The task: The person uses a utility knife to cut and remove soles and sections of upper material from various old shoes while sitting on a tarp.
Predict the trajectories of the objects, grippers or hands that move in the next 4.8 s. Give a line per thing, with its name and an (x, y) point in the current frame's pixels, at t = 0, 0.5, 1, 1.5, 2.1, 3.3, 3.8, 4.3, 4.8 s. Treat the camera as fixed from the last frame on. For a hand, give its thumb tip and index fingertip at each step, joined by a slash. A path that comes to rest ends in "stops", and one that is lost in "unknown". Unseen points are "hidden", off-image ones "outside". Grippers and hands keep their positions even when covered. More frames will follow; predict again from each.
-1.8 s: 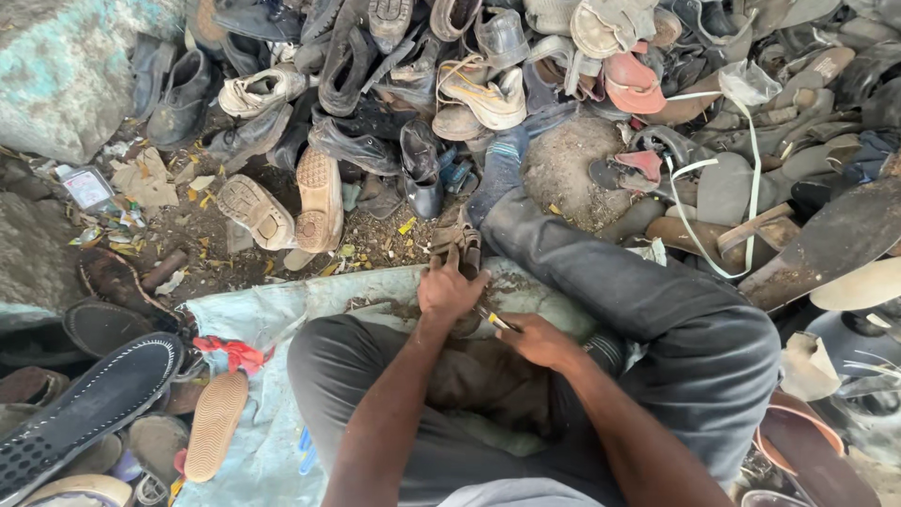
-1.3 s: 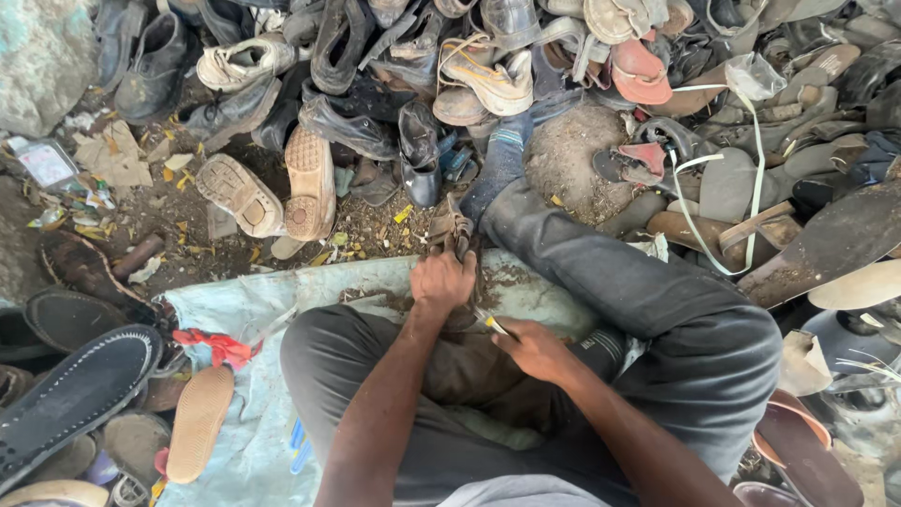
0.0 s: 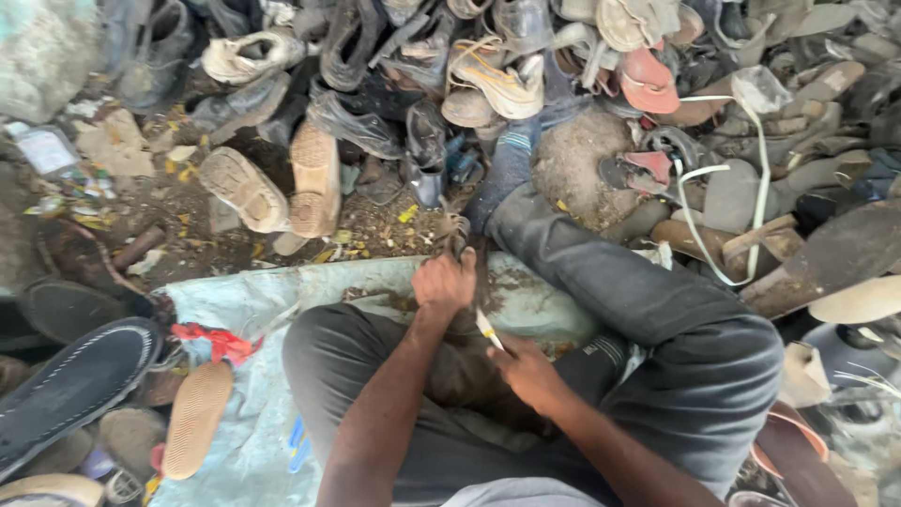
utility knife with yellow band: (489, 332) (485, 344) (469, 334) (448, 330) (430, 335) (448, 343) (454, 315) (400, 281) (399, 238)
brown shoe sole: (469, 268) (461, 273) (441, 262) (430, 262) (424, 273) (438, 277) (429, 266) (413, 256) (404, 286)
brown leather shoe upper: (453, 238) (441, 240) (417, 230) (405, 227) (396, 235) (407, 238) (381, 244) (372, 231) (367, 252)
left hand: (470, 250)/(453, 254) (453, 246)/(437, 266) (429, 250)/(423, 248) (418, 245)/(413, 246) (400, 241)/(400, 264) (403, 252)/(405, 239) (363, 246)/(371, 258) (367, 236)/(356, 206) (360, 212)/(350, 214)
right hand: (494, 354)/(498, 362) (487, 370)/(481, 361) (478, 365)/(476, 340) (453, 359)/(450, 342) (429, 352)/(435, 345) (445, 377)/(449, 365) (455, 346)/(465, 321) (404, 312)/(415, 287) (406, 260)/(411, 239)

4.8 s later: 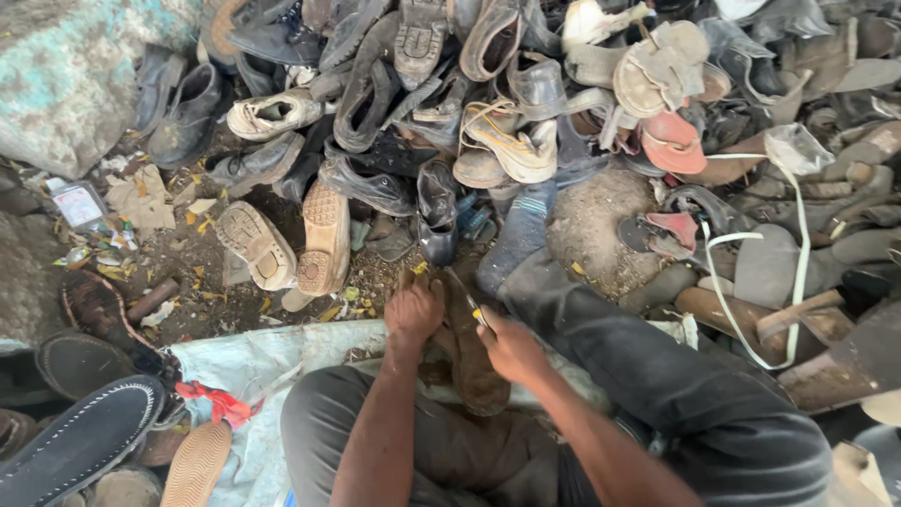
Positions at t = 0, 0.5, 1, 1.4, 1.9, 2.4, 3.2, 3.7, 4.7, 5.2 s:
utility knife with yellow band: (472, 304) (454, 290) (466, 328) (460, 330) (471, 352) (516, 378) (526, 326) (480, 347) (474, 371) (464, 344)
brown leather shoe upper: (439, 317) (441, 328) (441, 339) (444, 365) (463, 388) (468, 410) (442, 344) (437, 368) (414, 376) (409, 388)
left hand: (435, 278)/(423, 278) (439, 282)/(427, 282) (423, 294)/(414, 293) (425, 311)/(409, 317) (455, 369)/(406, 348) (459, 380)/(414, 339) (461, 345)/(447, 328) (453, 351)/(436, 333) (417, 365)/(416, 354) (408, 374)/(410, 358)
right hand: (479, 327)/(483, 305) (466, 305)/(463, 304) (468, 339)/(464, 328) (469, 339)/(470, 337) (486, 368)/(487, 364) (529, 398)/(518, 372) (543, 368)/(546, 336) (493, 368)/(486, 345) (492, 396)/(482, 371) (482, 384)/(482, 354)

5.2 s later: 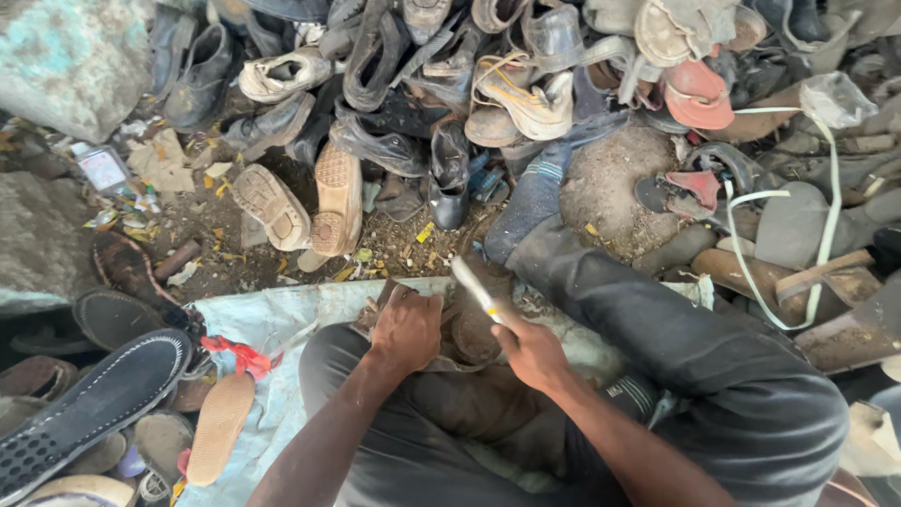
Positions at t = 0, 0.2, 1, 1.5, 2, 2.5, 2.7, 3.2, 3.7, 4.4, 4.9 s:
utility knife with yellow band: (481, 296) (467, 305) (485, 329) (484, 338) (500, 332) (537, 311) (556, 323) (553, 305) (559, 318) (562, 314) (563, 311)
brown shoe sole: (479, 307) (482, 295) (498, 300) (500, 298) (507, 301) (507, 301) (507, 301) (508, 290) (517, 288) (526, 288) (526, 290)
brown leather shoe upper: (429, 335) (435, 335) (454, 375) (459, 409) (420, 476) (636, 242) hidden hidden hidden hidden hidden
left hand: (429, 322)/(430, 308) (433, 319)/(434, 308) (450, 360)/(446, 346) (444, 402)/(445, 389) (455, 480)/(456, 445) (661, 309)/(671, 254) outside (517, 298)/(501, 321) (524, 306)/(506, 322) (541, 316)/(523, 329) (540, 315)/(522, 328)
right hand: (499, 333)/(499, 305) (482, 323)/(475, 306) (505, 351)/(507, 345) (518, 362)/(494, 333) (524, 359)/(511, 328) (563, 359)/(567, 332) (565, 352)/(567, 326) (561, 332)/(561, 311) (571, 355)/(576, 319) (573, 370)/(581, 319) (577, 371)/(580, 323)

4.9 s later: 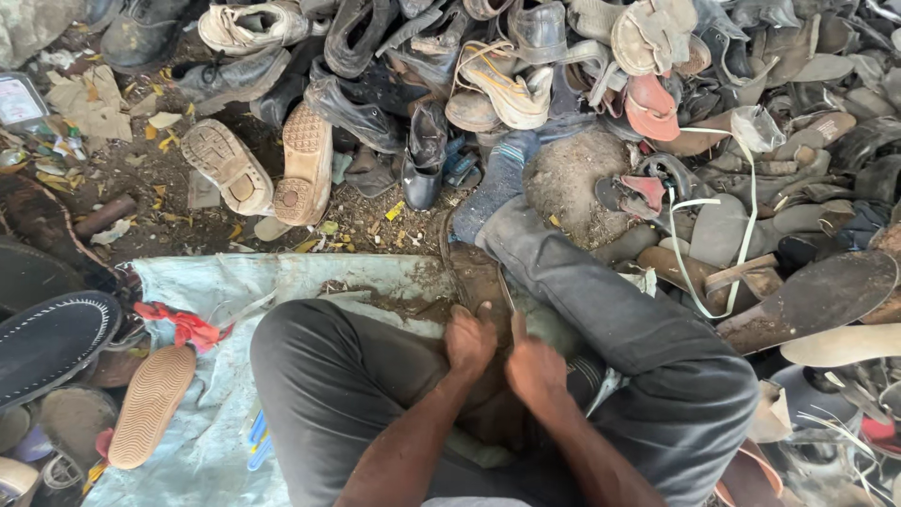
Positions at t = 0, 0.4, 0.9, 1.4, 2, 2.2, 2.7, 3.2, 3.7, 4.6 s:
utility knife with yellow band: (510, 301) (508, 305) (514, 319) (516, 325) (527, 327) (532, 328) (515, 327) (519, 344) (513, 352) (520, 378)
brown shoe sole: (476, 279) (476, 279) (478, 282) (476, 285) (478, 294) (477, 293) (473, 304) (467, 300) stops
left hand: (487, 304)/(469, 316) (485, 304)/(469, 317) (485, 303)/(465, 316) (481, 301)/(464, 313) (469, 281)/(467, 272) (482, 278)/(470, 273) (498, 289)/(458, 266) (486, 290)/(475, 289) (489, 290)/(473, 291) (502, 299)/(473, 289)
right hand: (519, 358)/(524, 313) (518, 367)/(525, 321) (521, 374)/(523, 325) (530, 381)/(532, 331) (542, 350)/(533, 323) (543, 354)/(541, 344) (539, 364)/(528, 330) (528, 373)/(531, 342) (525, 380)/(525, 344) (531, 406)/(534, 372)

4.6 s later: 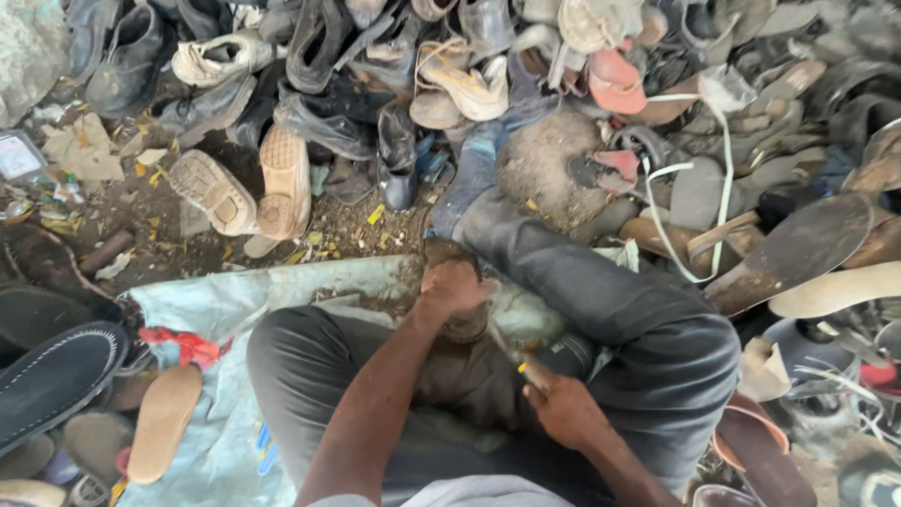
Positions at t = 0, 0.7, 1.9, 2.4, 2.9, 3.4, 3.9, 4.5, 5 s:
utility knife with yellow band: (515, 359) (520, 349) (503, 343) (498, 348) (484, 364) (484, 395) (513, 367) (528, 367) (530, 359)
brown shoe sole: (456, 292) (454, 291) (451, 290) (456, 291) (456, 291) (457, 290) (448, 282) (454, 295) (394, 274)
left hand: (493, 285)/(464, 279) (481, 276)/(451, 275) (469, 295)/(460, 298) (469, 291)/(464, 300) (468, 290)/(464, 300) (472, 294)/(464, 290) (456, 322)/(465, 320) (466, 357)/(469, 352) (461, 290)/(461, 285)
right hand: (527, 385)/(529, 352) (528, 375)/(530, 344) (512, 369)/(507, 335) (509, 373)/(505, 341) (485, 387)/(491, 359) (495, 429)/(499, 394) (516, 402)/(513, 371) (528, 400)/(525, 369) (531, 392)/(529, 364)

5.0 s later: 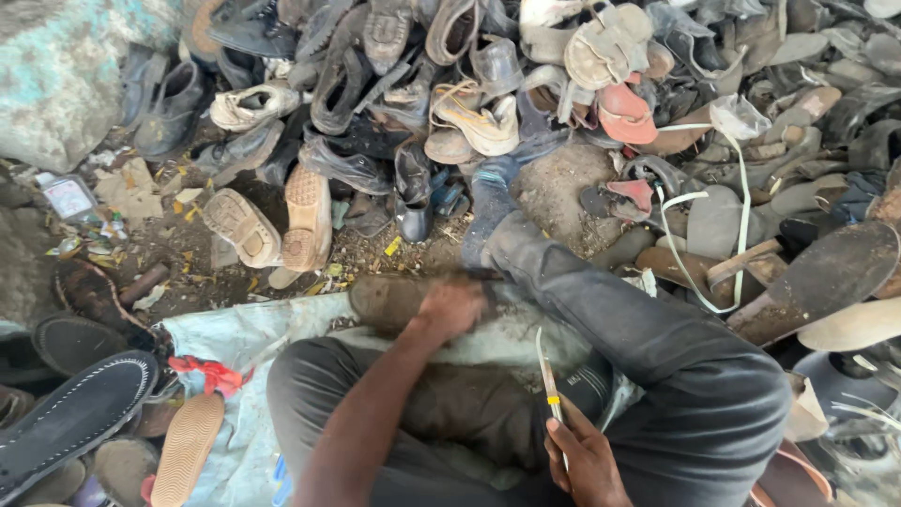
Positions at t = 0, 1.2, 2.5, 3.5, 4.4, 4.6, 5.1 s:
utility knife with yellow band: (550, 389) (512, 318) (500, 315) (467, 345) (457, 329) (462, 338) (496, 315)
brown shoe sole: (412, 301) (406, 302) (405, 315) (409, 311) (415, 304) (411, 303) (432, 307)
left hand: (479, 317)/(479, 313) (474, 304)/(474, 284) (469, 283)/(466, 282) (440, 265)/(439, 264) (450, 287)/(426, 293) (437, 276)/(421, 296) (464, 265)/(456, 288)
right hand: (551, 423)/(550, 393) (524, 333)/(516, 318) (505, 332)/(504, 323) (477, 353)/(473, 342) (481, 377)/(475, 333) (470, 370)/(476, 337) (496, 345)/(503, 317)

